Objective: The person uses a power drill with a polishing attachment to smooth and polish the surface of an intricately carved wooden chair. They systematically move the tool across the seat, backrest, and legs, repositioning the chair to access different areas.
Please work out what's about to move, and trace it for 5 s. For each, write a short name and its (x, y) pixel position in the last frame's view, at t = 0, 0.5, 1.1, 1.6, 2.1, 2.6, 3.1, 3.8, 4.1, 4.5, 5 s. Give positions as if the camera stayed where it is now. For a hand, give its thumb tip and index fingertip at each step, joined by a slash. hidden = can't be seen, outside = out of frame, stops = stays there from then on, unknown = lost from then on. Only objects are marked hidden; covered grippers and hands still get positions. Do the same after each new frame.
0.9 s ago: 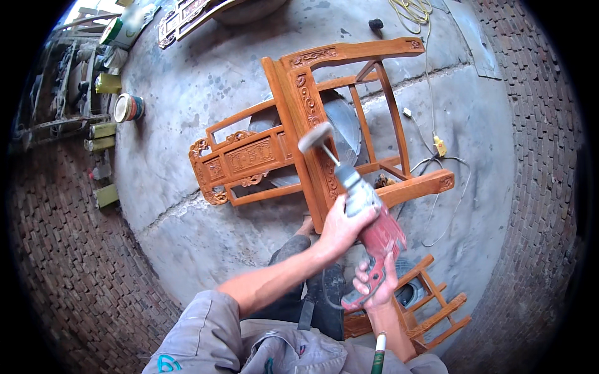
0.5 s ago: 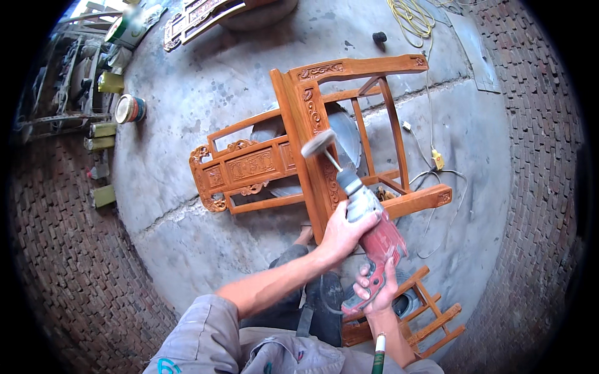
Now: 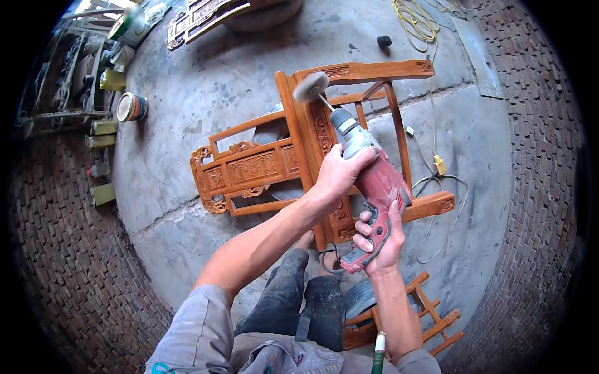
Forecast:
red power drill with polishing wheel: (373, 171) (384, 225) (371, 159) (363, 156) (384, 149) (414, 148) (454, 139) (463, 133) (481, 123) (485, 118) (490, 119)
left hand: (373, 153)/(362, 152) (384, 210)/(367, 203) (370, 137)/(361, 139) (365, 133)/(355, 134) (337, 151)/(324, 129) (329, 172)/(319, 145) (324, 173)/(315, 145) (323, 174)/(315, 146) unknown
right hand: (401, 205)/(373, 204) (406, 256)/(380, 256) (398, 191)/(371, 188) (389, 188)/(360, 187) (409, 179)/(382, 181) (438, 177)/(412, 173) (471, 167)/(453, 164) (483, 158)/(464, 156) (501, 141)/(485, 143) (508, 133)/(492, 137) (510, 135)/(497, 138)

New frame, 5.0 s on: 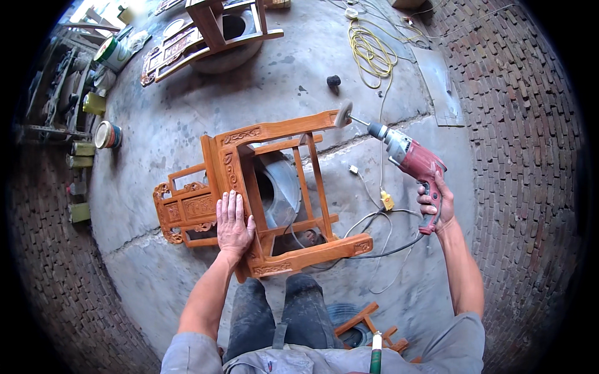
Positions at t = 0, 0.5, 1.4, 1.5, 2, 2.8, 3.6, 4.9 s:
red power drill with polishing wheel: (415, 158) (359, 159) (330, 139) (324, 139) (298, 142) (325, 229) (342, 237) (330, 199)
right hand: (439, 172)/(423, 177) (392, 169)/(372, 177) (363, 141)/(346, 156) (358, 140)/(342, 155) (328, 139)/(317, 155) (354, 226)/(344, 245) (371, 234)/(359, 252) (360, 197)/(346, 213)

